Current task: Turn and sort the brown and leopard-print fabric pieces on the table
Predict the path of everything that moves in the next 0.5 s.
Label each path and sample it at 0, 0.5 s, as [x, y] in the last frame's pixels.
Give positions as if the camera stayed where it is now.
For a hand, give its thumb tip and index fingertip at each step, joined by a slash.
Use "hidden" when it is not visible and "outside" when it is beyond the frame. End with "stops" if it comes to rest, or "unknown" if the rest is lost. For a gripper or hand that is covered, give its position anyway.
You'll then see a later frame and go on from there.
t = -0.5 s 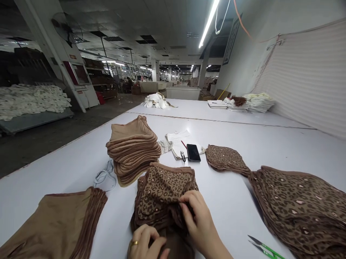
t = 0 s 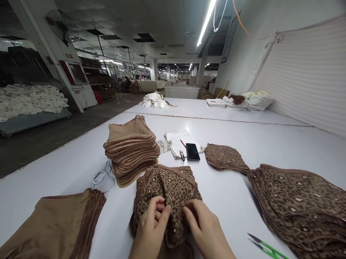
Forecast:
left hand: [167, 204]/[167, 207] [167, 219]/[163, 234]
right hand: [187, 208]/[186, 210] [181, 213]/[181, 222]

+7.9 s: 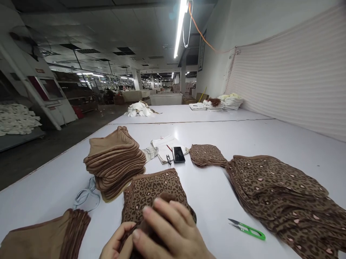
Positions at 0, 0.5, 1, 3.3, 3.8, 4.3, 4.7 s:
leopard-print brown underwear: [154, 230] [155, 242] [149, 242] outside [169, 247] [169, 247] hidden
leopard-print brown underwear: [153, 189] [153, 189] [153, 189] [153, 189] [153, 198] [156, 200] [159, 202]
right hand: [150, 241]/[146, 223] [163, 229]/[158, 238] [159, 215]/[159, 215] [163, 238]/[160, 252] [175, 196]/[171, 195] [172, 194]/[170, 202] [166, 204]/[163, 212]

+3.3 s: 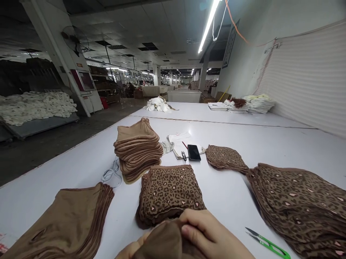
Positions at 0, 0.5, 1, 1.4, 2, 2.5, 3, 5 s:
leopard-print brown underwear: [165, 242] [187, 235] [187, 235] hidden hidden hidden hidden hidden
leopard-print brown underwear: [172, 189] [170, 188] [175, 190] [179, 193] [180, 196] [176, 206] [179, 204] [175, 205]
right hand: [184, 224]/[181, 236] [191, 191]/[187, 189] [190, 188]/[187, 194] [185, 196]/[181, 202] [176, 213]/[173, 220] [180, 211]/[181, 203] [167, 227]/[169, 234] unknown

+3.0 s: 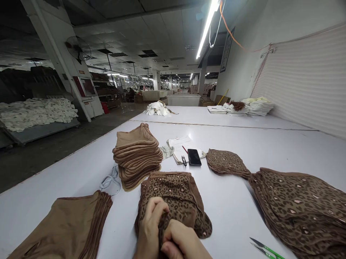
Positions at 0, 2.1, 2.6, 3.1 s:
left hand: [166, 221]/[170, 218] [174, 232]/[168, 207] [169, 229]/[166, 202] [181, 245]/[182, 214]

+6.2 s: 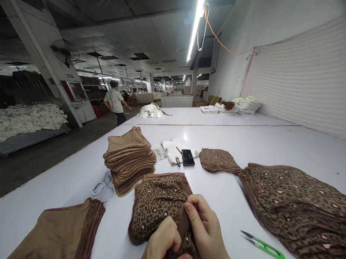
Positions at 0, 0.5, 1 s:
leopard-print brown underwear: [181, 223] [166, 223] [179, 230]
left hand: [186, 250]/[170, 255] [161, 232]/[169, 238] [167, 235]/[165, 237]
right hand: [187, 204]/[186, 213] [176, 225]/[167, 218] [191, 203]/[185, 208]

